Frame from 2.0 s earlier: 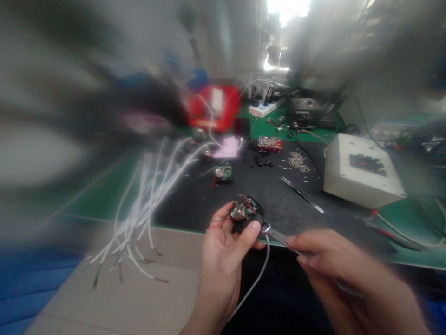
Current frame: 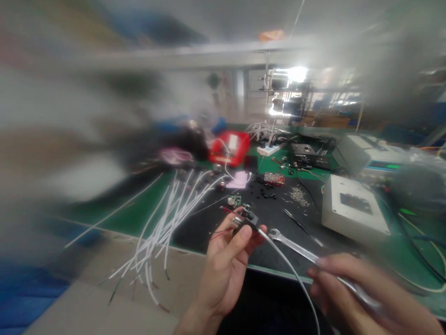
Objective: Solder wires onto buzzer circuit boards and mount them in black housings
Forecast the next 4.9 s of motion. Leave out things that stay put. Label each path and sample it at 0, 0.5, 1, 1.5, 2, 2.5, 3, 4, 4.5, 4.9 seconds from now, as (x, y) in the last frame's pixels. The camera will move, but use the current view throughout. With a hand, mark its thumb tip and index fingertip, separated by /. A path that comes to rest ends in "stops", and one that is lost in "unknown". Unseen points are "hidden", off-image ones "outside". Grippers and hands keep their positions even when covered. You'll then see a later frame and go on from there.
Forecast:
buzzer circuit board in black housing with white cable: (246, 221) (246, 224) (246, 227) (268, 231) (268, 228) (257, 212) (252, 219) (199, 192) (256, 222) (271, 235)
silver wrench: hidden hidden (296, 280) (290, 269) (286, 261) (282, 256) (284, 266) (319, 248) (304, 234) (305, 234)
left hand: (248, 225)/(246, 215) (256, 231)/(241, 211) (257, 240)/(241, 213) (264, 250)/(266, 213) (269, 241)/(274, 216) (271, 231)/(247, 195) (259, 240)/(254, 199) (189, 195)/(205, 191) (253, 221)/(255, 214) (261, 248)/(266, 230)

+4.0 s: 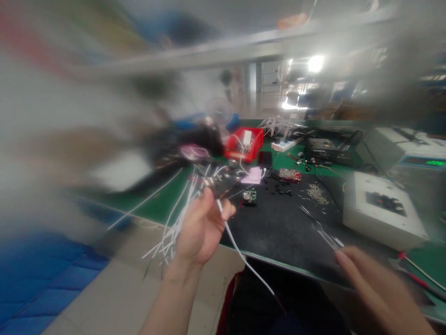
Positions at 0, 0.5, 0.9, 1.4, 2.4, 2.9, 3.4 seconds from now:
buzzer circuit board in black housing with white cable: (221, 184) (273, 216) (287, 231) (279, 244) (283, 250) stops
silver wrench: (339, 248) (323, 233) stops
thin solder wire: (234, 196) (234, 196) (234, 196) (234, 196) (234, 196) (223, 201) (224, 183)
left hand: (212, 187)/(226, 184) (270, 216)/(272, 209) (277, 242)/(282, 225) (265, 247)/(269, 236) (216, 219)/(217, 213) (201, 213)/(208, 215) (217, 185)/(221, 190)
right hand: (337, 258)/(335, 264) (318, 238)/(321, 231) (284, 248)/(289, 224) (284, 261)/(285, 240) (325, 272)/(329, 249) (340, 276)/(340, 260) (291, 286)/(288, 266)

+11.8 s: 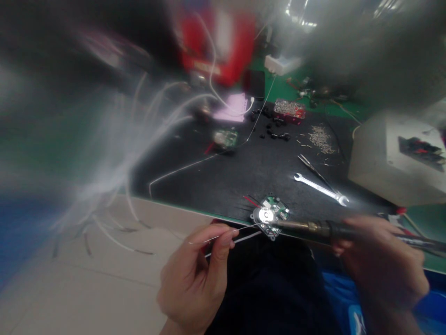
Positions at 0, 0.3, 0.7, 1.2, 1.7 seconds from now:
soldering iron with black handle: hidden (342, 226) (351, 205) (317, 193) (318, 203)
thin solder wire: (192, 164) (192, 164) (195, 149) stops
left hand: (225, 234)/(224, 231) (218, 231)/(220, 229) (181, 202)/(177, 208) (251, 209)/(251, 203) (253, 219)/(264, 217)

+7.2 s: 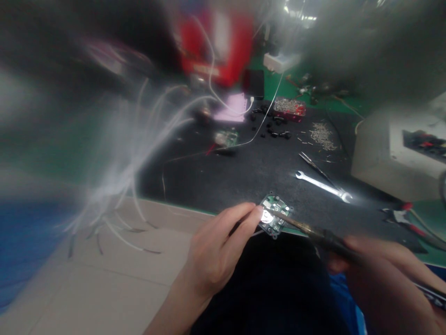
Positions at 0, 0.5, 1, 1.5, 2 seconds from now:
soldering iron with black handle: (338, 246) (324, 232) (311, 220) (300, 209) (285, 207)
left hand: (247, 228)/(261, 214) (248, 227)/(262, 214) (247, 225)/(262, 214) (240, 226)/(252, 214) (248, 232)/(252, 221)

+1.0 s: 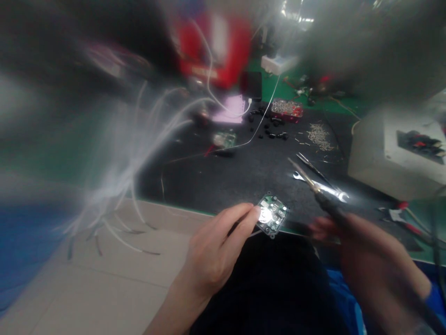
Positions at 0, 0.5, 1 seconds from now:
soldering iron with black handle: (308, 220) (297, 209) (282, 207)
left hand: (245, 225)/(259, 214) (238, 227)/(250, 214) (246, 232)/(250, 222)

